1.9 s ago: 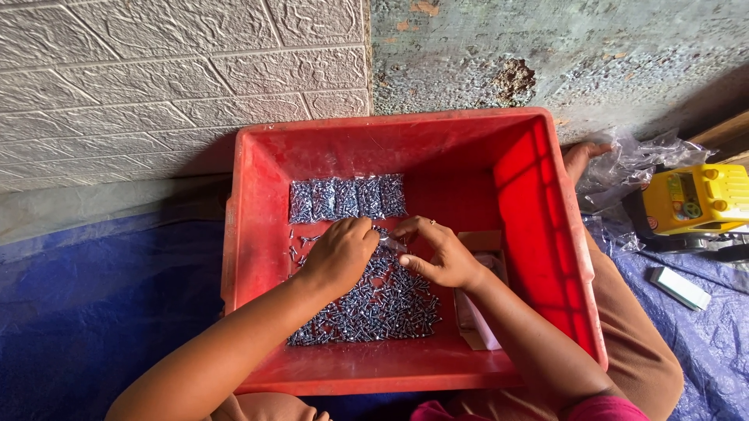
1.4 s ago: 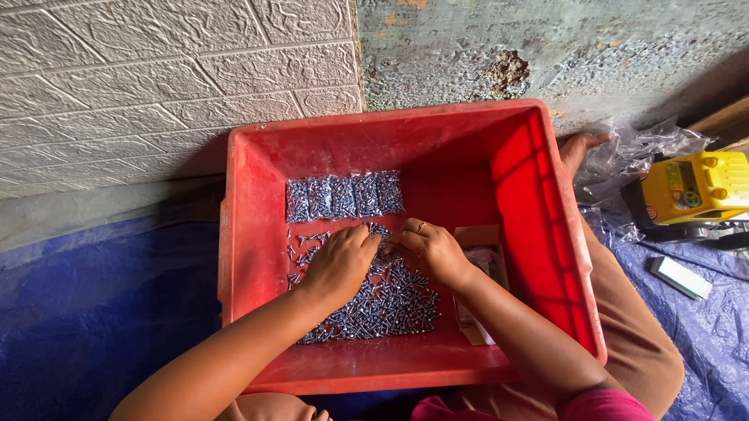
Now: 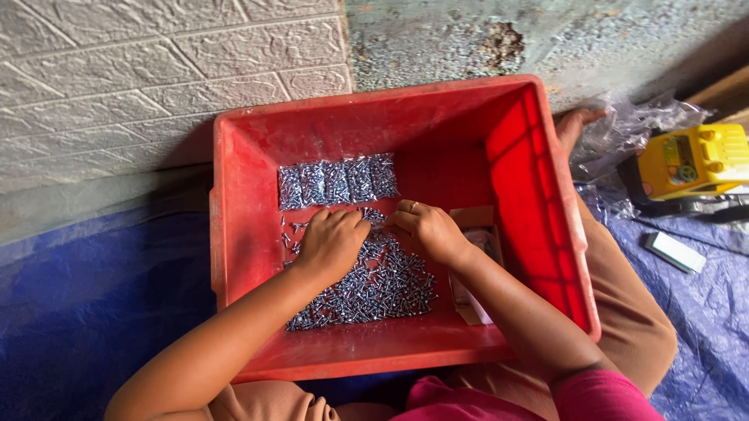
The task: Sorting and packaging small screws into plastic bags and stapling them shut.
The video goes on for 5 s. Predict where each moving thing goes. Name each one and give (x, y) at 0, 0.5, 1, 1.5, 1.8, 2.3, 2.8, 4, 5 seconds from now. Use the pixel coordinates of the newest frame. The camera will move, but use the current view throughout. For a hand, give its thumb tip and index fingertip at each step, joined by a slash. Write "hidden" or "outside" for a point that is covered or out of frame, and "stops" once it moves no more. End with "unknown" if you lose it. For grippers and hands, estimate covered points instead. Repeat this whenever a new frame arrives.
small clear plastic bag of screws: (378, 229) (462, 250) (487, 275) (468, 245) (475, 245) (472, 243) (464, 242) (466, 237) (452, 225)
metal stapler with blue tip: hidden hidden hidden hidden hidden hidden (494, 223) (490, 222) (478, 225)
left hand: (358, 230)/(362, 231) (440, 243)/(441, 241) (472, 272)/(466, 268) (457, 252)/(459, 252) (458, 247)/(459, 245) (458, 245)/(458, 244) (449, 243)/(450, 244) (447, 242)/(449, 244) (463, 230)/(455, 212)
right hand: (388, 228)/(390, 228) (477, 247)/(483, 243) (495, 266)/(499, 261) (481, 251)/(482, 243) (484, 258)/(483, 246) (491, 255)/(493, 251) (486, 243)/(488, 220) (473, 246)/(492, 229) (471, 224)/(469, 220)

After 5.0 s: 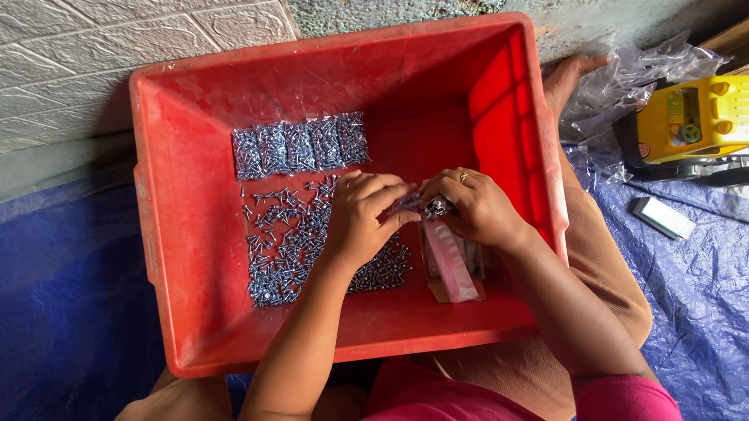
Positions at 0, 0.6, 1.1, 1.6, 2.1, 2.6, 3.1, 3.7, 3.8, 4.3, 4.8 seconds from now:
metal stapler with blue tip: (438, 206) (428, 204) (450, 170) (441, 183) (425, 190) (423, 182) (422, 179) (447, 163) (450, 162) (433, 185) (434, 180)
left hand: (421, 211)/(413, 189) (398, 204)/(397, 201) (385, 202)/(391, 203) (389, 201)/(395, 207) (393, 199)/(400, 206) (393, 201)/(399, 212) (396, 202)/(403, 214) (394, 204)/(399, 213) (394, 206)/(397, 214) (395, 206)/(397, 213) (401, 207)/(401, 211)
right hand: (430, 204)/(427, 200) (429, 206)/(429, 197) (451, 167)/(444, 158) (440, 201)/(435, 170) (413, 215)/(410, 182) (406, 199)/(411, 180) (410, 190)/(414, 180) (447, 162)/(442, 146) (450, 162)/(445, 143) (415, 209)/(423, 186) (415, 198)/(418, 185)

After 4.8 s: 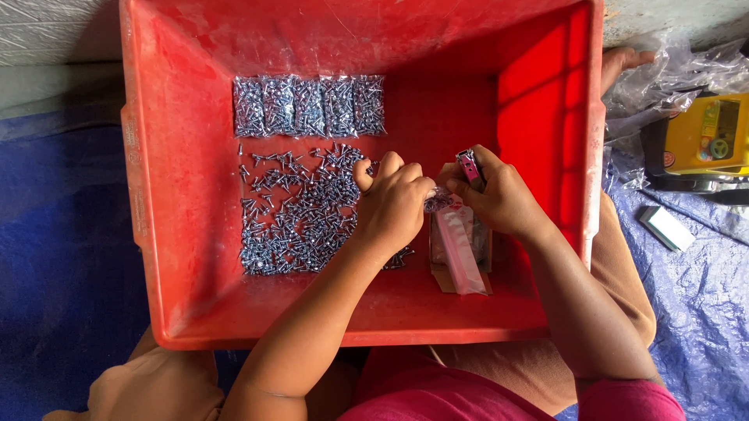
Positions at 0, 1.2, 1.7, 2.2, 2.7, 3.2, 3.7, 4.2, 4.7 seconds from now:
small clear plastic bag of screws: (439, 199) (441, 183) (435, 184) (435, 182) (434, 182) (441, 184) (440, 183) (449, 181) (439, 182)
metal stapler with blue tip: (470, 168) (474, 175) (470, 175) (488, 166) (454, 170) (521, 163) (469, 181) (494, 177) (507, 161)
left hand: (426, 192)/(425, 196) (421, 178)/(425, 177) (409, 177)/(417, 185) (412, 181)/(417, 191) (417, 181)/(419, 193) (420, 184)/(421, 195) (421, 178)/(421, 186) (432, 180)/(428, 185) (417, 178)/(422, 189)
right hand: (446, 184)/(452, 171) (462, 176)/(473, 168) (461, 180)/(471, 165) (481, 176)/(488, 140) (443, 188)/(455, 156) (489, 161)/(517, 151) (460, 177)/(464, 175) (464, 175)/(481, 173) (490, 172)/(508, 150)

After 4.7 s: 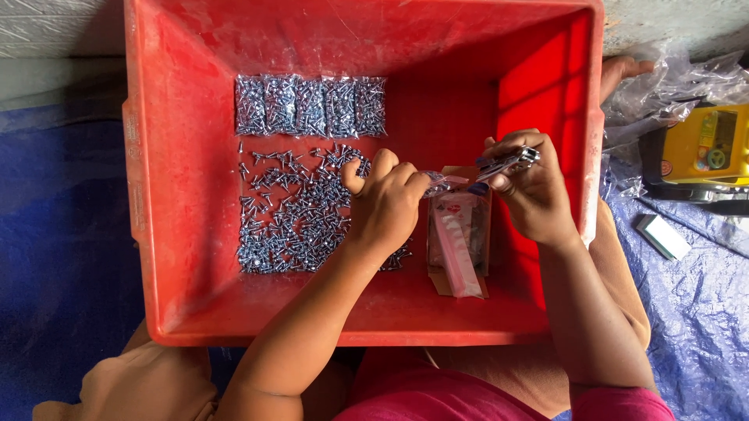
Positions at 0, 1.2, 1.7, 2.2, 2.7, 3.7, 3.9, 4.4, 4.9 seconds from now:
small clear plastic bag of screws: (438, 184) (442, 197) (445, 199) (446, 199) (448, 200) (449, 198) (449, 199) (446, 193) (444, 191)
metal stapler with blue tip: (506, 164) (463, 180) (464, 179) (462, 180) (465, 182) (470, 181) (470, 182) (466, 177) (481, 171)
left hand: (416, 180)/(420, 190) (423, 185)/(425, 200) (425, 188)/(427, 204) (424, 189)/(427, 206) (425, 189)/(429, 206) (424, 193)/(430, 209) (426, 194)/(431, 209) (427, 193)/(429, 208) (423, 193)/(427, 204)
right hand: (488, 175)/(507, 153) (455, 198)/(468, 171) (459, 194)/(471, 168) (442, 196)/(461, 171) (448, 191)/(465, 178) (460, 182)/(475, 182) (455, 182)/(472, 178) (451, 187)/(462, 165) (476, 179)/(489, 148)

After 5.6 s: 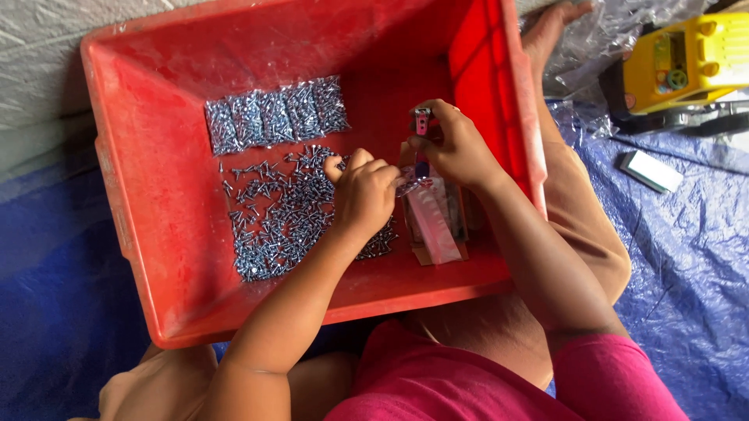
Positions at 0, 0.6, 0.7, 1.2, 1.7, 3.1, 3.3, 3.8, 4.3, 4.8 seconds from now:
small clear plastic bag of screws: (408, 180) (416, 183) (421, 181) (411, 180) (367, 162) (320, 166) (322, 166) (325, 170) (313, 167) (315, 162)
metal stapler with blue tip: (421, 140) hidden hidden hidden hidden hidden hidden hidden (404, 181) (404, 181)
left hand: (389, 179)/(395, 184) (401, 182)/(401, 182) (406, 180)/(406, 180) (412, 175)/(411, 176) (347, 150)/(350, 151) (329, 191)/(310, 159) (331, 192)/(308, 154) (331, 194)/(308, 160) (331, 196)/(302, 156) (319, 182)/(307, 157)
right hand: (410, 145)/(415, 114) (422, 202)/(425, 185) (423, 203)/(419, 187) (409, 199)/(404, 167) (362, 174)/(360, 147) (312, 185)/(326, 139) (319, 175)/(327, 140) (333, 165)/(338, 127) (317, 177)/(322, 113) (326, 172)/(335, 121)

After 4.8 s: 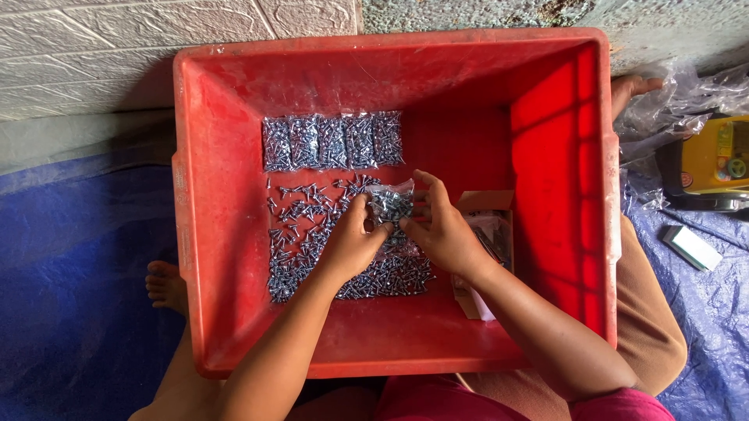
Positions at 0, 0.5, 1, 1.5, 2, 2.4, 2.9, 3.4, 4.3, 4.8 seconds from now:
small clear plastic bag of screws: (390, 208) (392, 209) (389, 205) (388, 209) (407, 209) (406, 212) (406, 208) (396, 216) (399, 210) (393, 195)
left hand: (391, 229)/(378, 200) (401, 238)/(372, 196) (387, 224)/(370, 194) (403, 241)/(369, 196) (392, 236)/(383, 185) (399, 247)/(386, 204) (398, 241)/(389, 202) (406, 238)/(380, 210) (408, 236)/(380, 202) (396, 228)/(378, 192)
right hand: (404, 223)/(418, 172) (405, 222)/(415, 170) (394, 225)/(396, 217) (406, 226)/(402, 219) (399, 211)/(427, 176) (406, 203)/(431, 172) (396, 217)/(430, 156) (407, 211)/(415, 168) (400, 215)/(423, 175) (391, 219)/(395, 190)

